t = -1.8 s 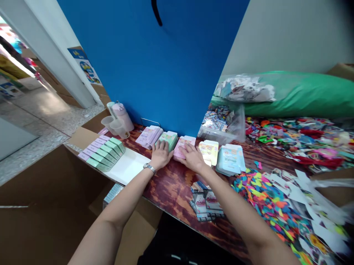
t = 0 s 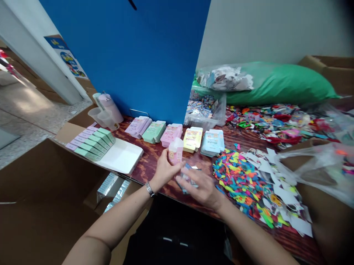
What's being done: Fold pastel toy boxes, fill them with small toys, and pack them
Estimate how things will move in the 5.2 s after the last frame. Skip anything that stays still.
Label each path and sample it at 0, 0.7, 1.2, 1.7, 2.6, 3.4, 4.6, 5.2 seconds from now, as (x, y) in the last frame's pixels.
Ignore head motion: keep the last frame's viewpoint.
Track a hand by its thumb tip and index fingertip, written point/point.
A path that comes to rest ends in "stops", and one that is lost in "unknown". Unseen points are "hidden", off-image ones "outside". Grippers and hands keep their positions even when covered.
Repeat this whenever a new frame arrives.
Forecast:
pink toy box: (175, 152) (191, 172) (190, 175) (190, 168) (185, 170) (192, 175) (209, 177) (207, 173)
dark printed card packet: hidden hidden hidden hidden (215, 162) (197, 171) (214, 176) (211, 171)
left hand: (185, 162)/(176, 152) (192, 182)/(190, 164) (192, 182)/(185, 157) (198, 190)/(179, 150) (187, 178)/(179, 163) (196, 183)/(191, 165) (206, 186)/(206, 168) (206, 181)/(204, 162)
right hand: (185, 182)/(177, 177) (200, 169)/(194, 166) (196, 177)/(189, 169) (204, 163)/(202, 157) (229, 168)/(228, 162) (259, 186)/(256, 178) (242, 177)/(240, 180) (235, 161)/(231, 156)

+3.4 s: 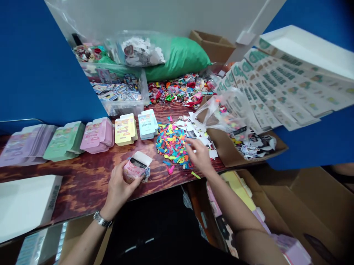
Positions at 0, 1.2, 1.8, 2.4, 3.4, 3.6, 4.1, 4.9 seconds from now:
pink toy box: (136, 168) (152, 161) (149, 157) (144, 158) (147, 156) (147, 155) (143, 147) (138, 166)
dark printed card packet: (138, 163) (154, 158) (150, 155) (147, 155) (149, 153) (148, 152) (144, 145) (139, 164)
left hand: (141, 175)/(129, 161) (151, 170)/(145, 155) (150, 166)/(142, 150) (145, 165)/(137, 149) (148, 162)/(140, 147) (148, 161)/(141, 146) (146, 155)/(136, 143) (143, 174)/(135, 157)
right hand: (185, 147)/(182, 141) (171, 147)/(172, 150) (163, 136)/(159, 133) (153, 103)/(154, 100) unknown

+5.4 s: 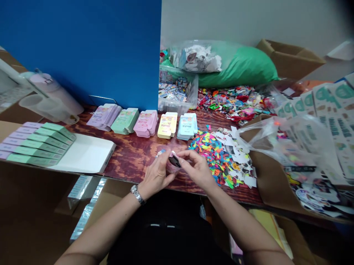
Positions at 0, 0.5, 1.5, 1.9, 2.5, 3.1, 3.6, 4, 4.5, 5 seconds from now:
pink toy box: (173, 163) (168, 164) (144, 158) (114, 154) (111, 159) stops
pink toy box: (145, 122) (145, 122) (145, 122) (145, 122) (143, 124) (160, 144) (164, 152) (163, 154) (167, 153) (151, 152)
left hand: (173, 171)/(170, 151) (171, 172)/(161, 149) (148, 163)/(133, 142) (121, 157)/(104, 142) (149, 142)/(129, 122) (166, 151)/(154, 134) (170, 158)/(159, 138) (165, 159)/(157, 137) (172, 172)/(149, 141) (161, 163)/(149, 142)
right hand: (179, 159)/(176, 157) (175, 166)/(167, 160) (173, 159)/(174, 142) (146, 130)/(146, 115) (145, 115)/(143, 111) (167, 149)/(163, 143) (169, 149)/(164, 145) (168, 159)/(162, 143) (180, 149)/(178, 140) (168, 170)/(166, 151)

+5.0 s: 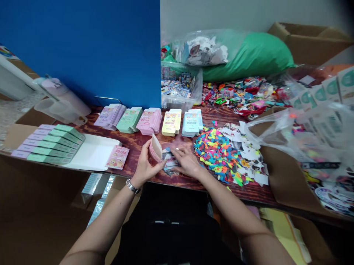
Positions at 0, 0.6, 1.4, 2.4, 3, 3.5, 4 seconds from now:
pink toy box: (156, 149) (157, 151) (165, 153) (183, 158) (190, 157) (182, 155) (186, 156)
dark printed card packet: (171, 161) (182, 142) (168, 150) (186, 155) (184, 154) (183, 152) (188, 154)
left hand: (165, 161)/(153, 140) (161, 159)/(151, 145) (170, 161)/(161, 146) (184, 166)/(178, 148) (189, 165)/(186, 148) (183, 164)/(175, 144) (186, 165)/(182, 146)
right hand: (173, 168)/(171, 149) (193, 142)/(192, 139) (236, 144)/(234, 140) (220, 146)/(219, 145) (197, 156)/(195, 158) (211, 146)/(209, 145) (209, 149)/(206, 148)

